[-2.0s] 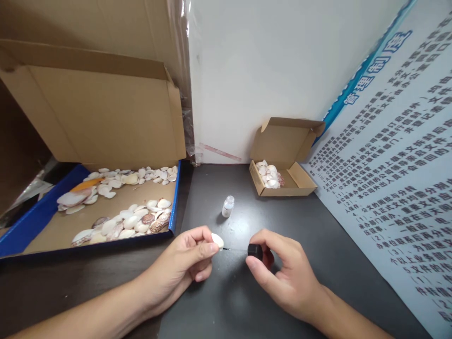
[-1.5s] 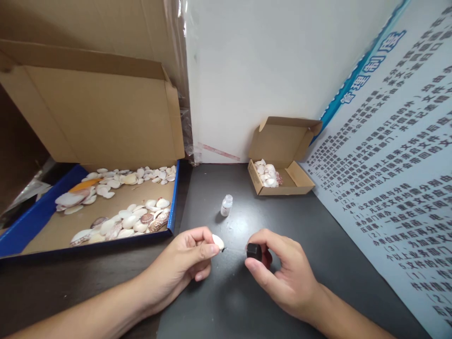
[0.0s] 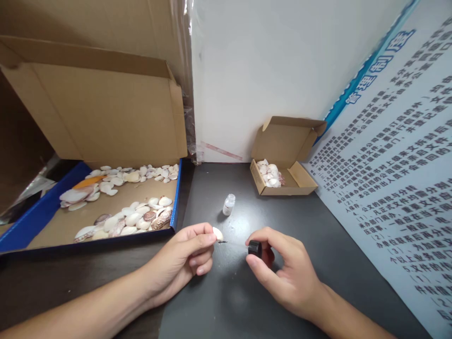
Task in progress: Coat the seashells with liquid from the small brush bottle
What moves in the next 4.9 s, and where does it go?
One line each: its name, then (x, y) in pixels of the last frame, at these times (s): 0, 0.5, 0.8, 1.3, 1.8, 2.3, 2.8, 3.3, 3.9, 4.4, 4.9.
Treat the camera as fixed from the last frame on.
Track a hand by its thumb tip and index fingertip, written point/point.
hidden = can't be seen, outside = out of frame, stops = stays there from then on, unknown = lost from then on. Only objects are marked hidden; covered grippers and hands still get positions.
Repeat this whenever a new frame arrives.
small white seashell: (218, 234) (218, 234) (218, 235) (218, 237) (218, 241) (219, 246) (219, 247) (220, 248) (221, 250) stops
black bottle cap with brush: (254, 249) (252, 248) (256, 245) (254, 240) (258, 240) (253, 243) (258, 246) (256, 245) (255, 249) (262, 248) (260, 248)
left hand: (220, 234)/(211, 246) (219, 233)/(211, 245) (220, 237)/(214, 243) (221, 242)/(216, 246) (219, 245)/(215, 249) (221, 248)/(215, 252) (221, 250)/(216, 254) (223, 251)/(216, 254) (225, 252)/(216, 255) (227, 253)/(217, 255) (229, 253)/(220, 257)
right hand: (248, 256)/(249, 254) (248, 256)/(251, 255) (249, 251)/(250, 254) (251, 245)/(254, 252) (252, 242)/(255, 253) (248, 247)/(254, 253) (251, 248)/(255, 254) (248, 252)/(256, 255) (249, 255)/(257, 258) (250, 255)/(256, 258) (252, 255)/(261, 260)

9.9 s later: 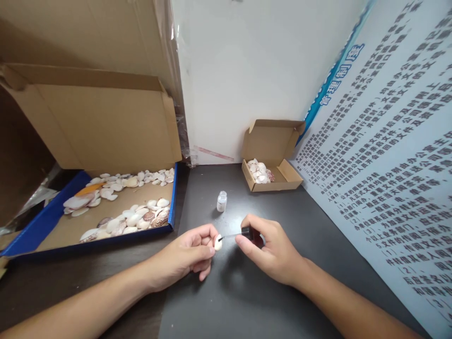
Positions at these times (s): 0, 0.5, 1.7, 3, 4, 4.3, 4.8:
left hand: (223, 249)/(216, 248) (224, 250)/(215, 250) (223, 248)/(215, 248) (221, 240)/(216, 248) stops

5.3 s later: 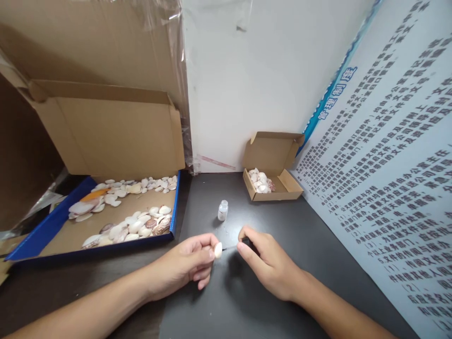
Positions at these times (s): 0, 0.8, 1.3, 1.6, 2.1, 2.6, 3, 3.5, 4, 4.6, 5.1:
black bottle cap with brush: (245, 244) (248, 248) (248, 246) (251, 250) (247, 249) (247, 248) (247, 249) (252, 253) (248, 256) (245, 249) (249, 250)
right hand: (237, 244)/(245, 255) (243, 251)/(247, 261) (244, 247)/(249, 258) (245, 247)/(249, 260) (243, 250)/(248, 261) (241, 253)/(251, 262) (241, 253)/(249, 262) (245, 252)/(251, 262) (241, 256)/(247, 268) (237, 255)/(248, 262) (243, 253)/(250, 262)

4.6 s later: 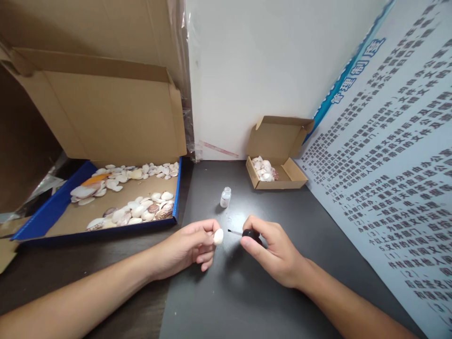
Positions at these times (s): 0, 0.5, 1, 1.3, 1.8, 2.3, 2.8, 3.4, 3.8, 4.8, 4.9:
black bottle cap with brush: (249, 234) (253, 235) (253, 232) (251, 237) (254, 236) (252, 238) (257, 239) (254, 236) (255, 240) stops
left hand: (220, 240)/(215, 241) (221, 240)/(214, 242) (224, 240)/(216, 242) (224, 240)/(216, 242) (225, 242)/(216, 242) (228, 247)/(219, 248) stops

